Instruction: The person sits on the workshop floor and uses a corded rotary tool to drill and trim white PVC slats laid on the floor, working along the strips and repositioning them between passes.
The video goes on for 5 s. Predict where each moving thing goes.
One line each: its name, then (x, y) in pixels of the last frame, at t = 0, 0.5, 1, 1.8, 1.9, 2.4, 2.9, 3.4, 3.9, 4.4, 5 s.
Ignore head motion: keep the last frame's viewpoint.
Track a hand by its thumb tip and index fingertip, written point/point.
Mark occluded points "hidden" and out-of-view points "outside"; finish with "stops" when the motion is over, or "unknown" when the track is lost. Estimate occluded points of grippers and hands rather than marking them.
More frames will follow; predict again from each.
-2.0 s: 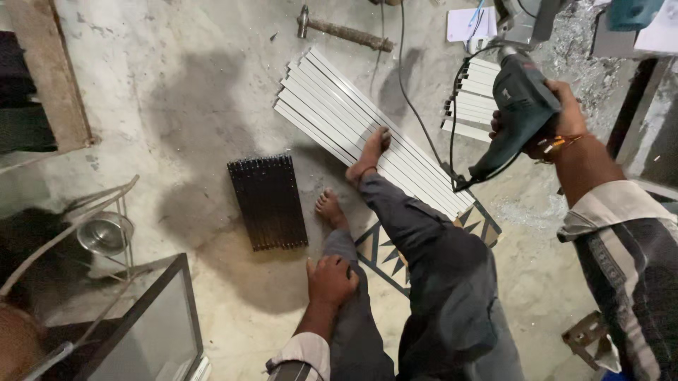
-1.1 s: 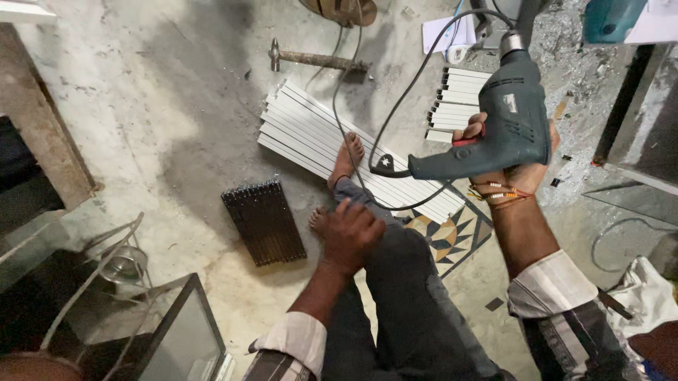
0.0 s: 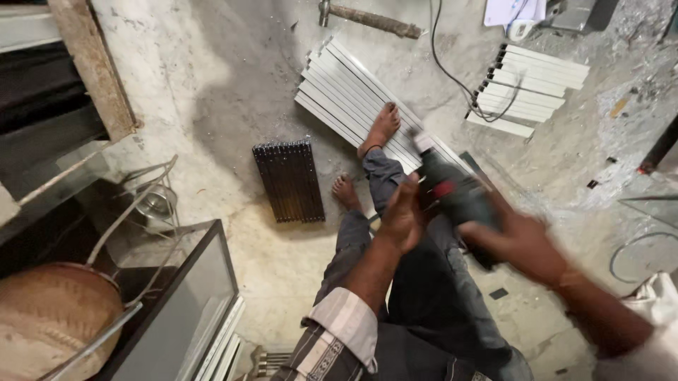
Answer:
dark teal corded electric drill: (462, 203) (388, 236) (305, 215) (283, 200) (294, 197) (343, 115) (340, 95) (340, 92) (338, 88) (336, 80) (336, 89)
left hand: (408, 181)/(429, 177) (358, 196)/(372, 202) (289, 167)/(313, 181) (269, 156)/(292, 171) (276, 152)/(298, 166) (341, 121)/(326, 110) (340, 109)/(327, 99) (341, 105)/(328, 96) (339, 101)/(326, 93) (332, 89)/(321, 86) (334, 100)/(322, 97)
right hand: (468, 231)/(485, 183) (402, 299)/(404, 210) (310, 268)/(319, 189) (285, 246)/(296, 174) (296, 242)/(305, 173) (337, 154)/(351, 109) (333, 123)/(348, 87) (336, 124)/(349, 86) (333, 117)/(346, 80) (332, 102)/(342, 77) (333, 113)/(343, 84)

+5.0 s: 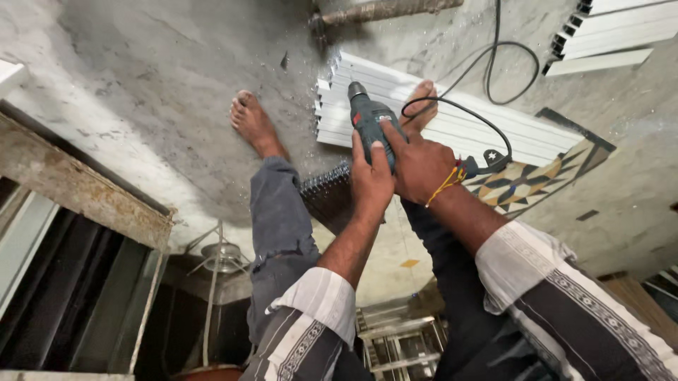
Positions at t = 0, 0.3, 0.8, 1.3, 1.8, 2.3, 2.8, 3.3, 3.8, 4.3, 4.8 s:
dark teal corded electric drill: (374, 126) (372, 123) (371, 119) (373, 119) (368, 126) (366, 124) (360, 116) (366, 131) (365, 130) (362, 125) (356, 135)
left hand: (377, 145)/(355, 132) (376, 140)/(352, 128) (377, 131)/(352, 121) (372, 133)/(353, 122) (375, 142)/(351, 130) (371, 138)/(349, 128) (359, 125)/(344, 113) (368, 149)/(350, 138) (370, 146)/(350, 136) (359, 138)/(345, 129) (358, 152)/(341, 140)
right hand: (382, 168)/(383, 121) (380, 166)/(381, 117) (381, 153)/(384, 109) (382, 159)/(382, 113) (379, 165)/(378, 120) (379, 163)/(379, 118) (364, 149)/(364, 107) (373, 175)/(377, 128) (375, 171)/(375, 123) (363, 151)/(364, 118) (364, 176)/(365, 129)

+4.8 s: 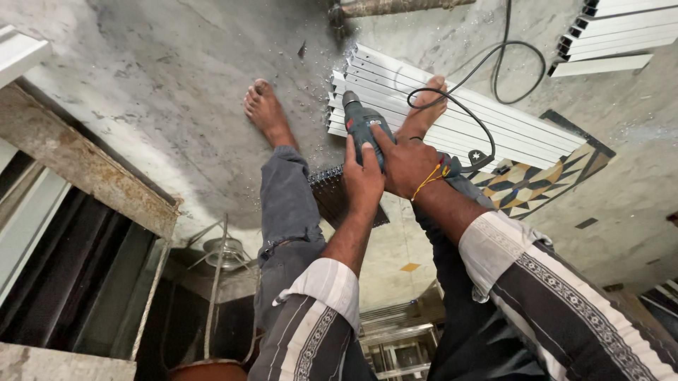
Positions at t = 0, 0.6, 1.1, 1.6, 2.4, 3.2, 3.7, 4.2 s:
dark teal corded electric drill: (366, 129) (361, 129) (358, 123) (370, 141) (363, 135) (365, 144) stops
left hand: (368, 145)/(351, 135) (364, 143)/(347, 134) (352, 140)/(341, 131) (372, 156)/(356, 146) (361, 148)/(346, 140) (366, 160)/(351, 149) stops
right hand: (373, 167)/(375, 123) (371, 167)/(371, 123) (363, 158)/(365, 124) (379, 178)/(378, 138) (370, 168)/(371, 131) (370, 185)/(373, 142) (366, 181)/(370, 138) (370, 177)/(370, 139)

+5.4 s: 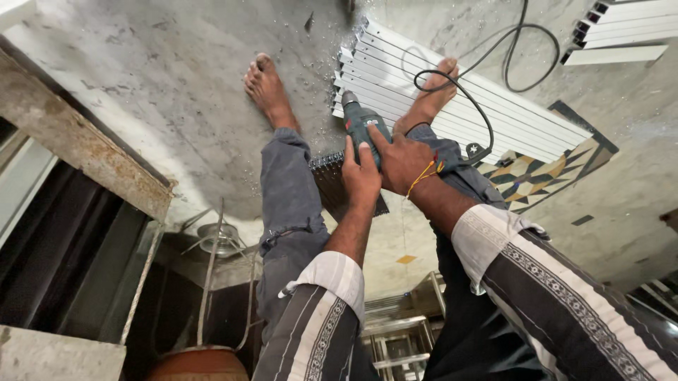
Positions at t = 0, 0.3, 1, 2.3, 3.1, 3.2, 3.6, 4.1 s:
left hand: (364, 145)/(348, 136) (361, 142)/(345, 134) (358, 144)/(348, 133) (356, 138)/(348, 130) (357, 153)/(345, 146) (358, 155)/(347, 148) (358, 153)/(347, 146) (349, 151)/(343, 145)
right hand: (369, 167)/(371, 123) (369, 167)/(371, 124) (366, 162)/(363, 121) (367, 161)/(365, 126) (366, 178)/(365, 137) (366, 179)/(364, 137) (367, 178)/(365, 137) (363, 169)/(361, 134)

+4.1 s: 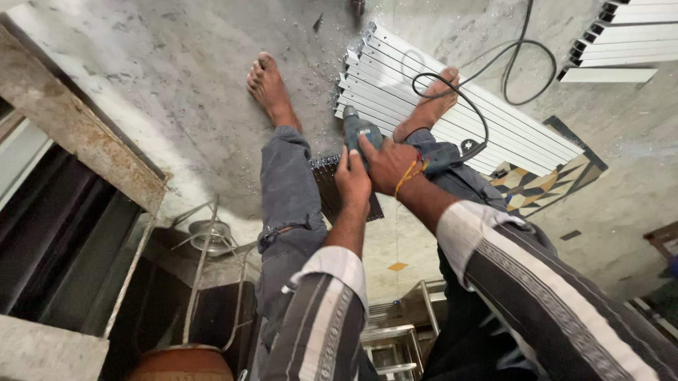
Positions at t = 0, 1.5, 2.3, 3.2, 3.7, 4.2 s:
dark teal corded electric drill: (363, 137) (362, 143) (366, 170) (358, 158) stops
left hand: (352, 151)/(345, 146) (351, 154)/(345, 148) (367, 181)/(353, 165) (355, 170)/(342, 158) stops
right hand: (365, 170)/(364, 135) (365, 169)/(363, 141) (363, 214)/(372, 168) (358, 200)/(364, 155) stops

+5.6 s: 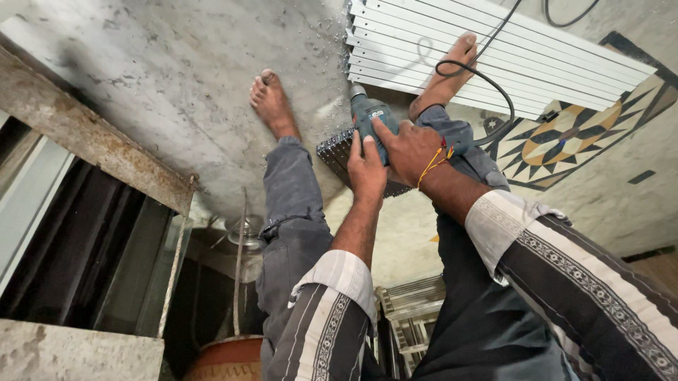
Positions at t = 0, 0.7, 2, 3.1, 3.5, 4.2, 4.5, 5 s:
dark teal corded electric drill: (373, 120) (372, 120) (376, 113) (371, 111) (372, 113) (376, 106) stops
left hand: (369, 140)/(359, 131) (369, 138)/(357, 131) (376, 129)/(361, 121) (368, 129)/(357, 123) (365, 125)/(357, 119) (373, 124)/(360, 117) (374, 123)/(361, 116) (377, 119)/(361, 112)
right hand: (384, 169)/(377, 119) (380, 164)/(375, 121) (386, 163)/(381, 110) (381, 158)/(376, 111) (377, 148)/(375, 105) (384, 155)/(381, 103) (385, 155)/(381, 102) (388, 148)/(384, 101)

